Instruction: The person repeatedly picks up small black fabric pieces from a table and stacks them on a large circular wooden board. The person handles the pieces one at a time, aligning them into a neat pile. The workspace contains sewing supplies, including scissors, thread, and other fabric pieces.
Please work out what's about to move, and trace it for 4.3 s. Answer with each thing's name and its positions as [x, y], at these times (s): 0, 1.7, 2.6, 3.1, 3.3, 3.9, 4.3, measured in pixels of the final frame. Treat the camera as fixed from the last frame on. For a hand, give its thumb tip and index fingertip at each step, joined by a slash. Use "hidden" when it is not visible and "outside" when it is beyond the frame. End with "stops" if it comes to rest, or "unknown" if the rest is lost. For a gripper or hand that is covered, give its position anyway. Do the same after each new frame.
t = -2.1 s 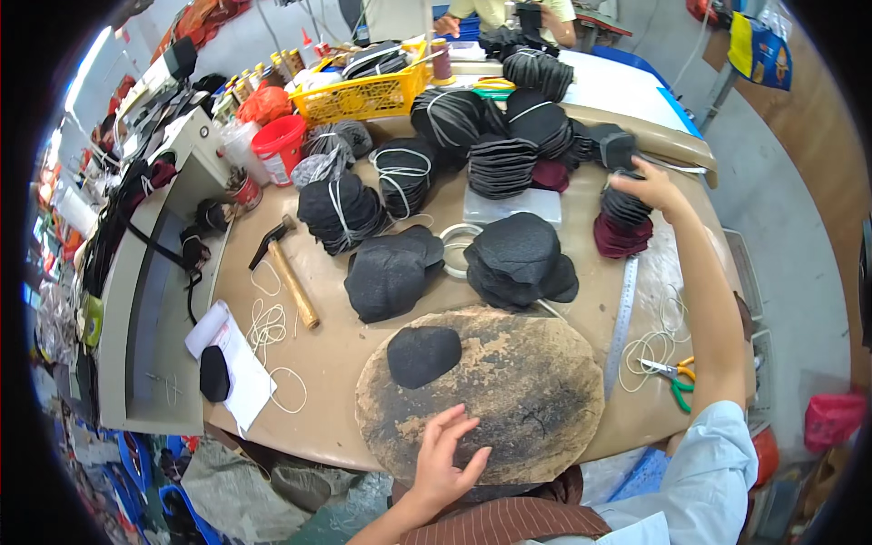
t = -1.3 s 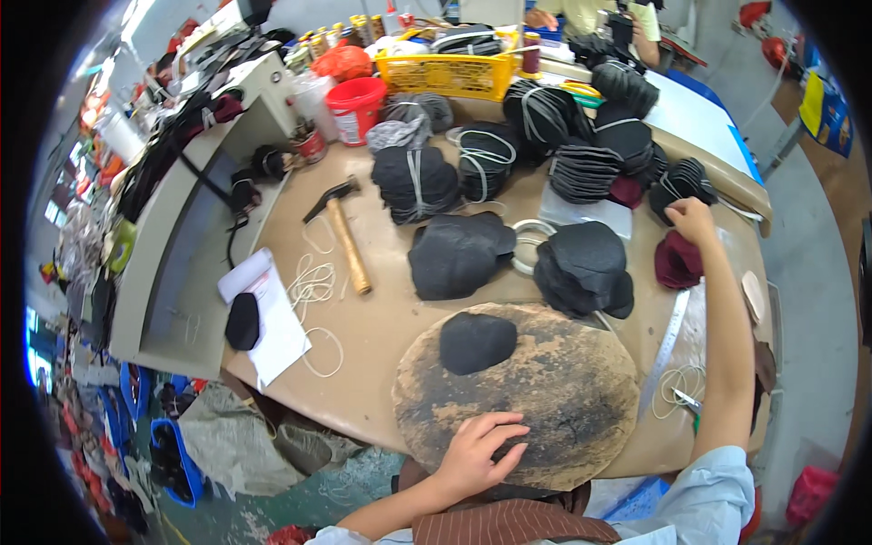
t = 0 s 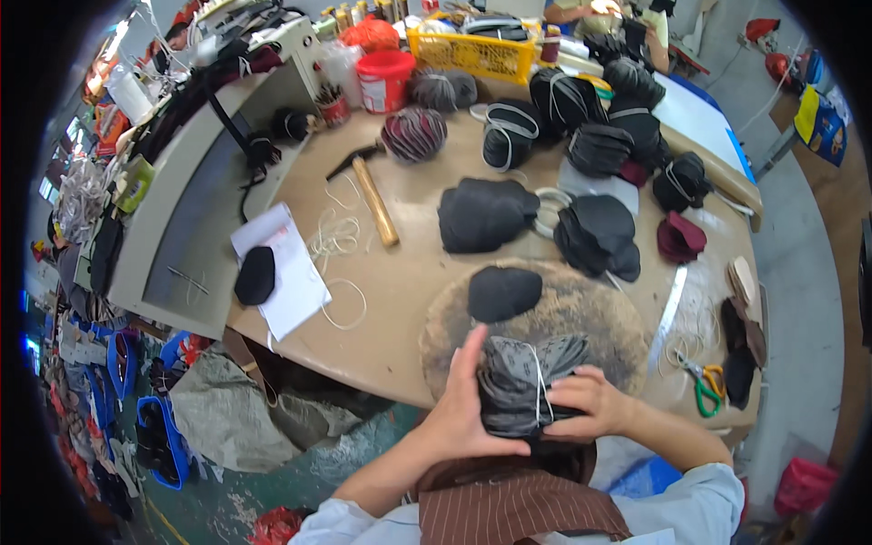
large bundle of black quilted pieces: [531, 384] [549, 382] [668, 307] [669, 306] [669, 307] [679, 313] [685, 309]
green and yellow scissors: [702, 381] [682, 359] [704, 368] stops
left hand: [523, 449]/[478, 332] [529, 427]/[534, 351] [649, 312]/[634, 275] [482, 331]/[490, 309] [482, 324]/[492, 310] [478, 322]/[484, 311] [475, 323]/[481, 312]
right hand: [552, 432]/[544, 430] [675, 305]/[688, 289] [690, 293]/[691, 286] [693, 292]/[698, 269] [692, 302]/[702, 271] [693, 324]/[712, 292] [699, 322]/[717, 290]

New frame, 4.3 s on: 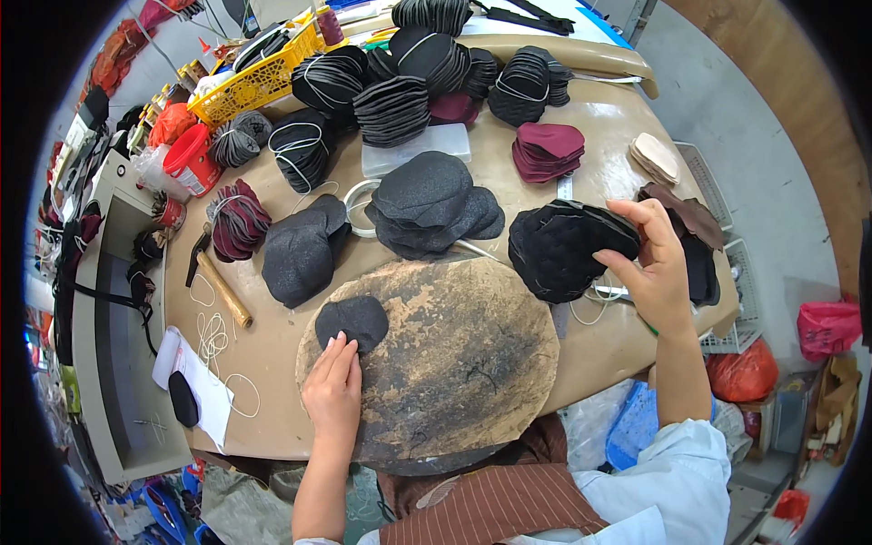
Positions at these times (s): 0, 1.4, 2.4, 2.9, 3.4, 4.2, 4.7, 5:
smooth black fabric piece: [352, 323] [355, 321] [354, 323] [430, 187] [415, 253] [433, 327] [459, 396] [459, 396]
quilted black fabric piece: hidden hidden [535, 343] [532, 353] [531, 354] [543, 367] [532, 412] [521, 431]
left hand: [352, 357]/[350, 345] [360, 355]/[335, 325] [330, 318]/[316, 295] [406, 221]/[423, 184] [399, 300]/[418, 268] [433, 379]/[431, 365] [510, 446]/[512, 430] [507, 449]/[513, 442]
right hand: [599, 254]/[609, 203] [601, 226]/[611, 188] [536, 344]/[538, 323] [537, 346]/[542, 330] [538, 352]/[541, 335] [550, 363]/[553, 353] [536, 402]/[533, 392] [510, 411]/[506, 402]

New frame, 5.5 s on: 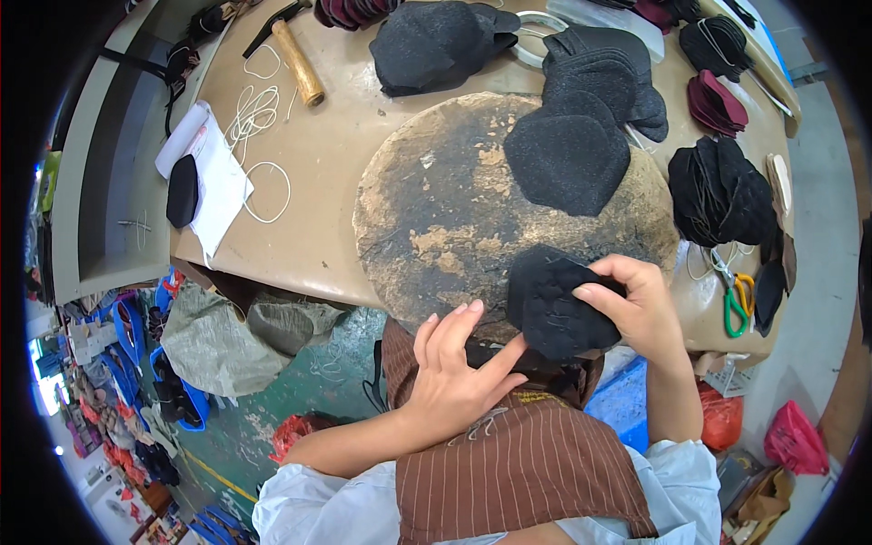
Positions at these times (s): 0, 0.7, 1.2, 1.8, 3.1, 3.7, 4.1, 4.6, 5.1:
quilted black fabric piece: [568, 309] [551, 294] [554, 293] [479, 272] [398, 214] stops
quilted black fabric piece: hidden hidden hidden hidden [558, 283] [557, 282] [558, 284] [537, 308] [425, 187]
left hand: [517, 376]/[523, 341] [502, 385]/[501, 346] [535, 389]/[547, 305] [450, 263]/[417, 198] [524, 381]/[528, 330] [502, 386]/[500, 325] [537, 387]/[541, 297] [536, 307]/[520, 232] [546, 208]/[555, 175]
right hand: [581, 292]/[582, 284] [564, 283]/[574, 275] [577, 290]/[585, 286] [666, 274]/[679, 257] [563, 272]/[564, 264] [561, 273]/[566, 260] [563, 272]/[568, 264] [578, 302]/[598, 290] [742, 183]/[750, 160]

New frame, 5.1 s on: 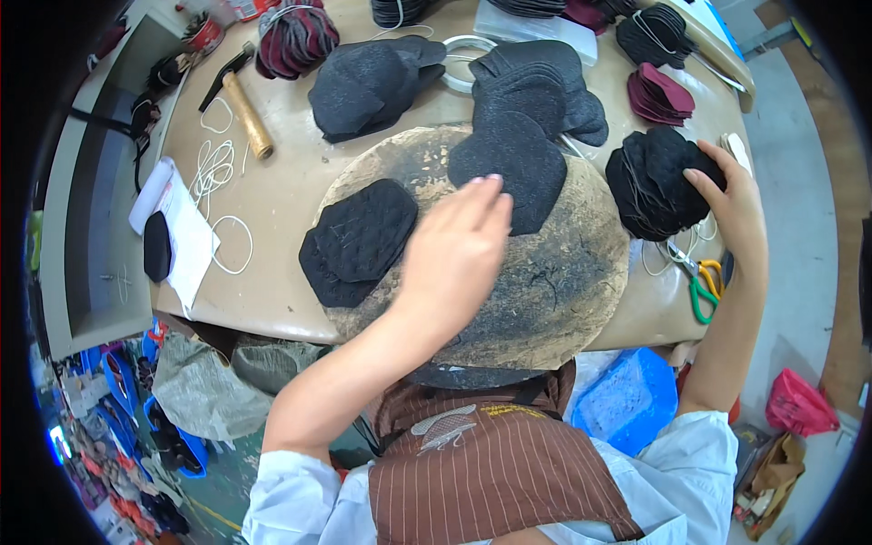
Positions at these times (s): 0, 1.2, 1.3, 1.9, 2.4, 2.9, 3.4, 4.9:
quilted black fabric piece: [680, 169] [499, 311] [501, 311] [497, 310] [495, 310] [390, 264] [364, 248] [364, 248]
quilted black fabric piece: hidden hidden hidden hidden hidden hidden [682, 178] [515, 297]
left hand: [487, 231]/[492, 198] [480, 398]/[479, 353] [476, 397]/[478, 354] [477, 405]/[464, 345] [494, 400]/[503, 329] [376, 273]/[353, 220] [503, 262]/[513, 237] [476, 391]/[490, 353]
right hand: [691, 172]/[697, 146] [512, 295]/[512, 285] [510, 293]/[512, 283] [505, 294]/[508, 283] [523, 283]/[540, 281] [599, 269]/[610, 244] [701, 177]/[712, 156] [510, 289]/[513, 273]

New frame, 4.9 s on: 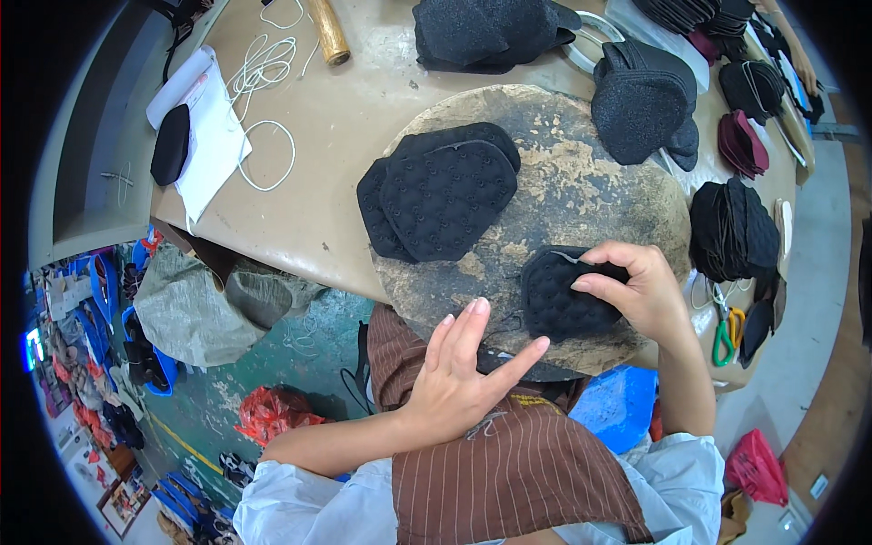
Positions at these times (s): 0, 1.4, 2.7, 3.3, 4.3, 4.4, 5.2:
quilted black fabric piece: [572, 292] [554, 307] [424, 197] [424, 197] hidden hidden hidden
quilted black fabric piece: hidden [755, 229] [573, 293] [573, 289] [426, 206] stops
quilted black fabric piece: hidden hidden [739, 220] [739, 220] [733, 221] [731, 222] [594, 308]
left hand: [501, 377]/[535, 344] [548, 333]/[538, 263] [514, 387]/[530, 343] [541, 391]/[555, 316] [475, 295]/[486, 224] [522, 373]/[544, 315] [516, 385]/[535, 339]
right hand: [578, 285]/[582, 269] [608, 307]/[629, 303] [578, 286]/[583, 263] [580, 281]/[587, 261] [740, 211]/[746, 187] [738, 214]/[745, 188] [606, 306]/[605, 276]

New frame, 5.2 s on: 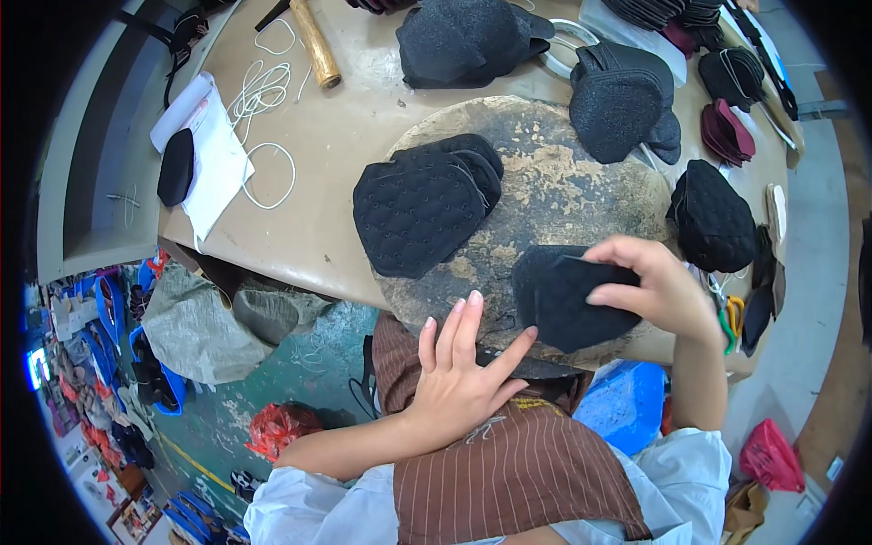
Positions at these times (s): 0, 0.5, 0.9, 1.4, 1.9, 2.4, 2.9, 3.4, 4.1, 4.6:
quilted black fabric piece: [583, 302] [563, 290] [563, 287] [563, 308] [406, 194] stops
quilted black fabric piece: [717, 214] [717, 214] [717, 214] [717, 214] [714, 217] [712, 218] [731, 235] [693, 275] [575, 291] [575, 290]
left hand: [517, 385]/[532, 339] [508, 390]/[518, 341] [540, 389]/[552, 320] [561, 358]/[565, 290] [419, 238]/[390, 167] [527, 381]/[560, 310] [512, 390]/[528, 330] [519, 391]/[532, 336] [518, 388]/[528, 336] [534, 393]/[532, 333]
right hand: [597, 301]/[595, 272] [568, 283]/[571, 263] [567, 284]/[570, 262] [596, 306]/[622, 287] [729, 226]/[740, 193] [724, 232]/[734, 196] [739, 244]/[755, 233] [709, 272]/[726, 260] [587, 291]/[602, 279] [583, 284]/[599, 274]

